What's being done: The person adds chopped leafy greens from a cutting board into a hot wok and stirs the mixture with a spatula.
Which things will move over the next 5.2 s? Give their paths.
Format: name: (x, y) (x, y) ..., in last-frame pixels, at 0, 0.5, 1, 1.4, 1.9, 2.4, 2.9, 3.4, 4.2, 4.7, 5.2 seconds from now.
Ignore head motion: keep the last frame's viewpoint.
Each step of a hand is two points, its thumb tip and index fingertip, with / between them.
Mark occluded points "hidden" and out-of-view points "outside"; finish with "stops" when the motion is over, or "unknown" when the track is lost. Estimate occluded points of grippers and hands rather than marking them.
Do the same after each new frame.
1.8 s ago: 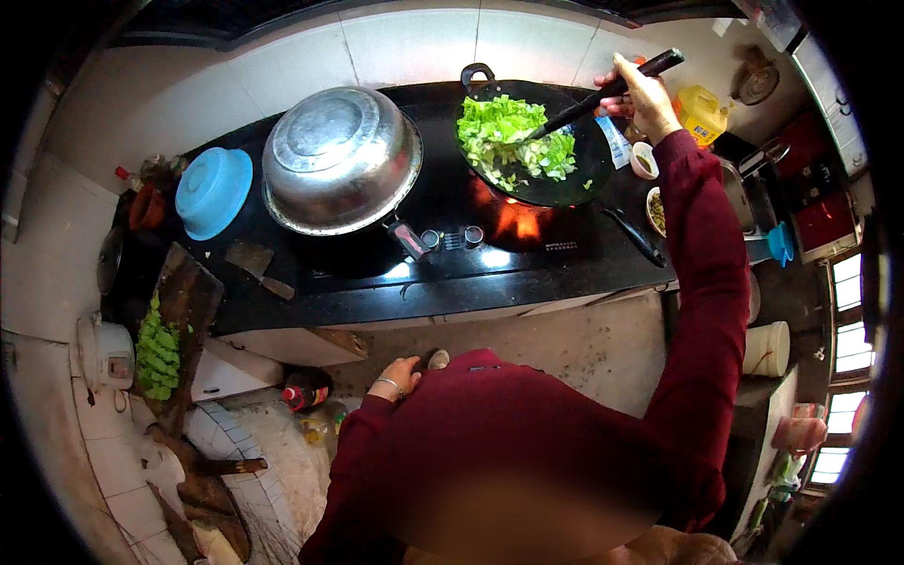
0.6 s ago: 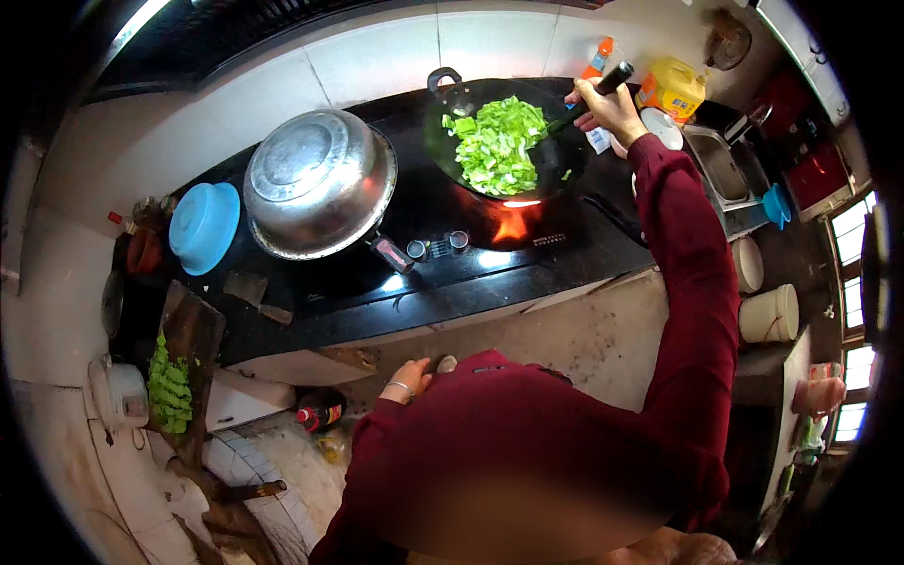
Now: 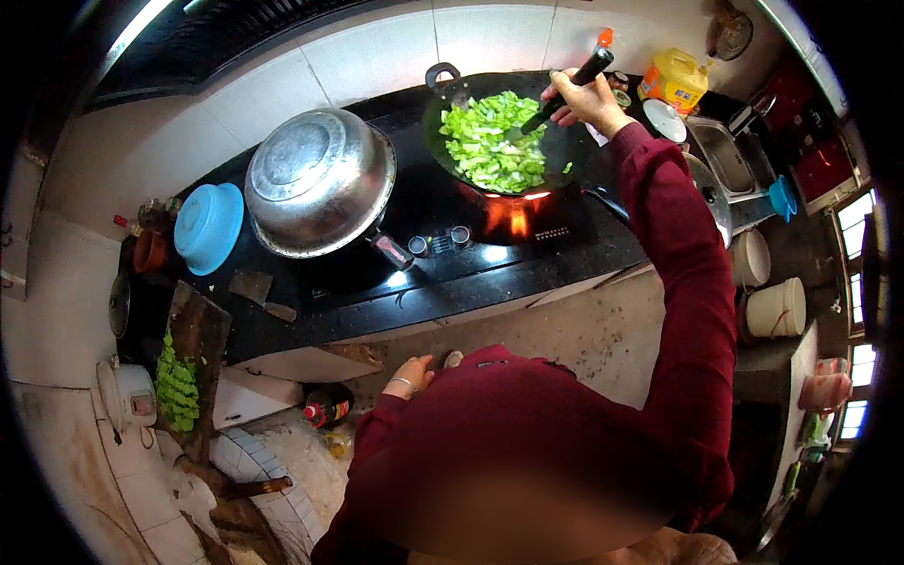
black-handled metal spatula: (559, 100) (598, 96) (546, 82) (573, 95) (586, 105) (599, 104) (566, 102) (556, 187) (551, 183) (553, 147) (572, 180)
right hand: (553, 74)/(547, 88) (580, 39)/(590, 62) (555, 52)/(545, 66) (569, 66)/(566, 81) (581, 79)/(580, 93) (600, 85)/(599, 93) (583, 102)/(572, 99) (577, 216)/(563, 204) (579, 224)/(575, 219) (578, 186)/(571, 180) (601, 216)/(593, 209)

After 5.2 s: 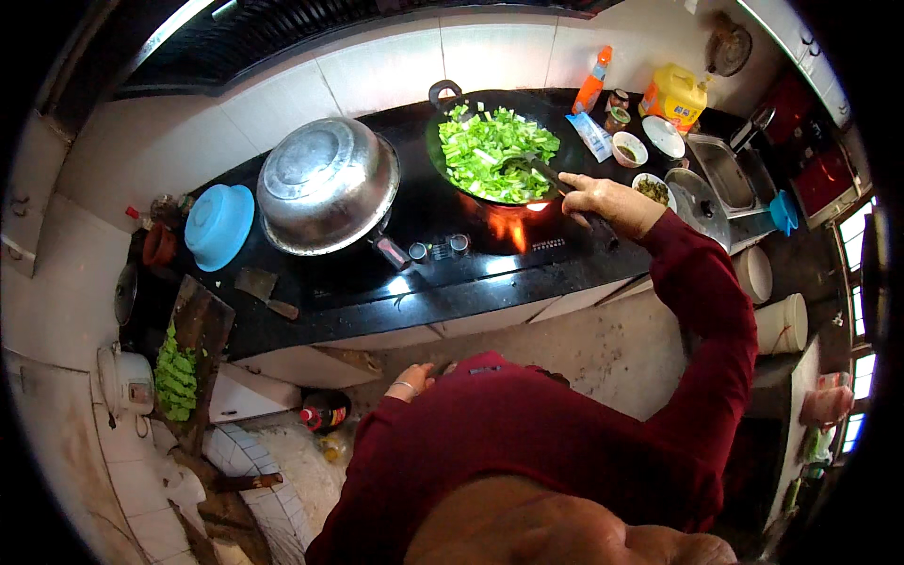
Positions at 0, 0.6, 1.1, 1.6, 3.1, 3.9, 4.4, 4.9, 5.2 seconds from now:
black-handled metal spatula: (561, 188) (521, 162) (507, 157) (548, 180) (558, 194) (556, 162) (581, 200) (590, 171) (575, 182)
right hand: (590, 222)/(581, 215) (538, 189)/(530, 184) (528, 182)/(519, 183) (576, 224)/(568, 218) (592, 229)/(584, 229) (570, 185)/(560, 181) (617, 231)/(608, 233) (623, 205)/(618, 206) (610, 217)/(595, 209)

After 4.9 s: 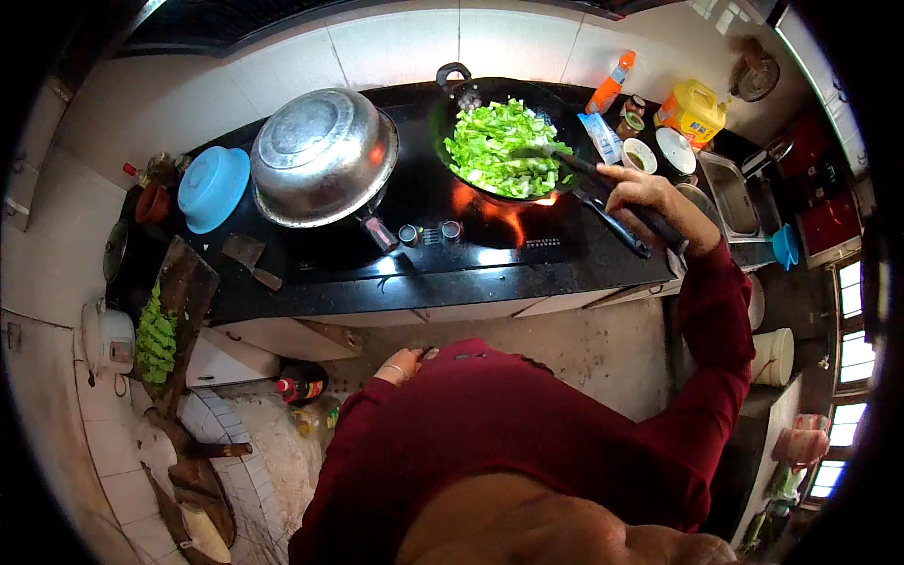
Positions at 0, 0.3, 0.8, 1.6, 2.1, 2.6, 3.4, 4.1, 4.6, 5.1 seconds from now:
black-handled metal spatula: (596, 174) (579, 183) (590, 184) (619, 158) (613, 156) (600, 164) (600, 156) (583, 186) (586, 184) (564, 147)
left hand: (419, 364)/(422, 352) (418, 365)/(420, 353) (418, 368)/(420, 354) (419, 367)/(422, 357) (416, 365)/(419, 353) (413, 368)/(417, 356) (417, 367)/(422, 354) (418, 368)/(421, 357) (427, 370)/(431, 357) (426, 392)/(426, 380)
right hand: (626, 214)/(620, 214) (610, 223)/(596, 213) (628, 226)/(604, 214) (655, 186)/(651, 177) (642, 188)/(641, 183) (625, 187)/(624, 181) (616, 189)/(615, 181) (630, 222)/(611, 220) (639, 221)/(612, 213) (589, 175)/(588, 173)

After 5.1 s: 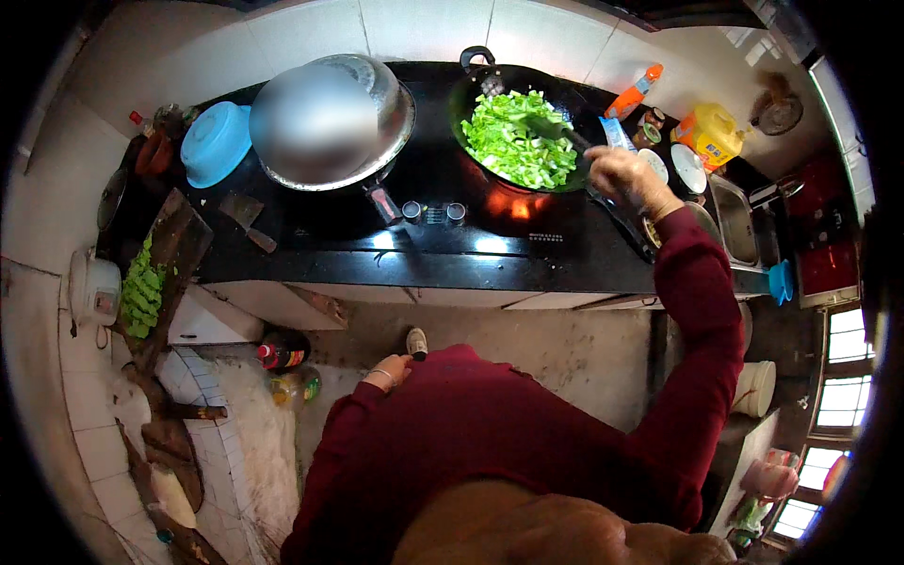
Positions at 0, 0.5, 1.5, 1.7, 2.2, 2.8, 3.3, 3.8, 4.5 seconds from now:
black-handled metal spatula: (581, 144) (615, 124) (594, 101) (577, 106) (601, 105) (608, 114) (591, 109) (597, 127) (601, 119)
left hand: (409, 373)/(410, 361) (397, 349)/(400, 338) (384, 345)/(389, 335) (391, 341)/(397, 331) (404, 336)/(408, 325) (400, 339)/(404, 330) stops
right hand: (602, 176)/(602, 173) (619, 66)/(625, 94) (643, 80)/(625, 92) (609, 84)/(596, 93) (613, 56)/(611, 80) (621, 60)/(623, 87) (625, 79)/(613, 91) (584, 112)/(577, 121) (616, 115)/(608, 112)

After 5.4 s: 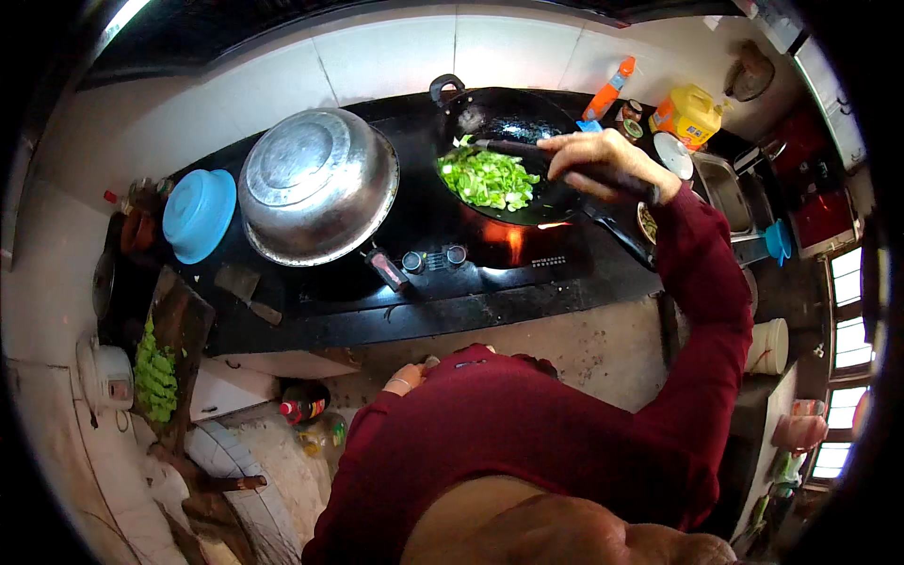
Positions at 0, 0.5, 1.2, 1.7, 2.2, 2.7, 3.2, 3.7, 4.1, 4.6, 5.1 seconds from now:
black-handled metal spatula: (551, 155) (549, 158) (577, 159) (599, 214) (588, 187) stops
left hand: (427, 379)/(427, 369) (427, 377)/(426, 370) (429, 378)/(429, 369) (432, 379)/(431, 370) (437, 385)/(434, 377) (449, 385)/(446, 378) (455, 386)/(452, 383) (447, 405)/(446, 401) (412, 429)/(411, 423) (339, 445)/(334, 432) (230, 434)/(213, 425)
right hand: (575, 175)/(563, 173) (567, 168)/(559, 164) (589, 177)/(581, 169) (624, 243)/(613, 243) (618, 220)/(607, 219) (635, 220)/(623, 218) (634, 220)/(623, 228) (646, 247)/(634, 251) (504, 369)/(496, 371) (326, 374)/(326, 376) (225, 359)/(220, 352)

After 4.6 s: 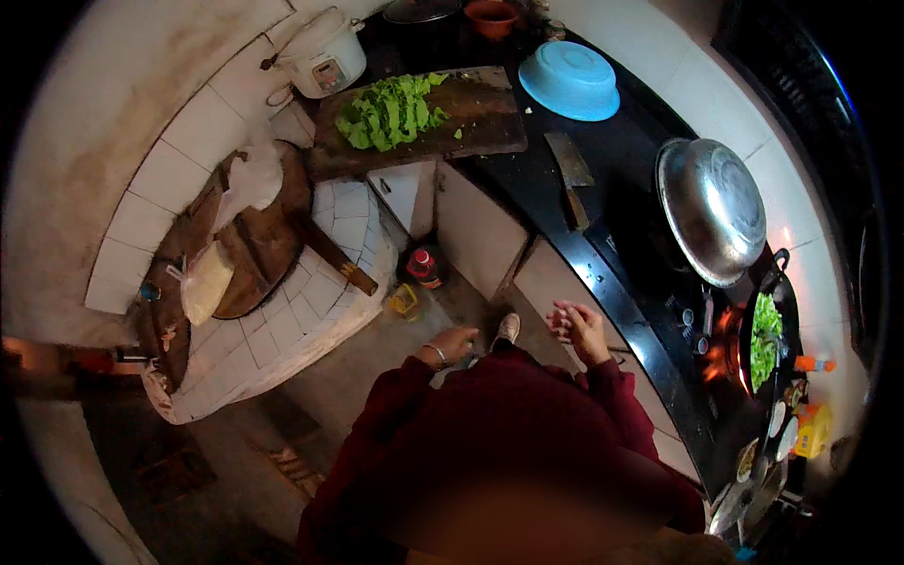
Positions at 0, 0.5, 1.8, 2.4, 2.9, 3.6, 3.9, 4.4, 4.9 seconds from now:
bunch of chopped leafy greens: (390, 112) (390, 112) (385, 106) (376, 107) (379, 111) (388, 111) (387, 104) (388, 91) (378, 47)
left hand: (468, 346)/(475, 332) (421, 235)/(415, 209) (402, 145)/(353, 116) (399, 135)/(359, 112) (391, 135)/(375, 122) (393, 125)/(380, 107) (382, 100)/(376, 102) (380, 87)/(378, 87) (374, 36)/(366, 37)
right hand: (571, 307)/(559, 305) (511, 192)/(507, 181) (431, 78)/(432, 66) (393, 122)/(389, 97) (395, 122)/(392, 105) (395, 118)/(395, 102) (395, 109)/(401, 95) (396, 86)/(401, 80) (389, 38)/(394, 34)

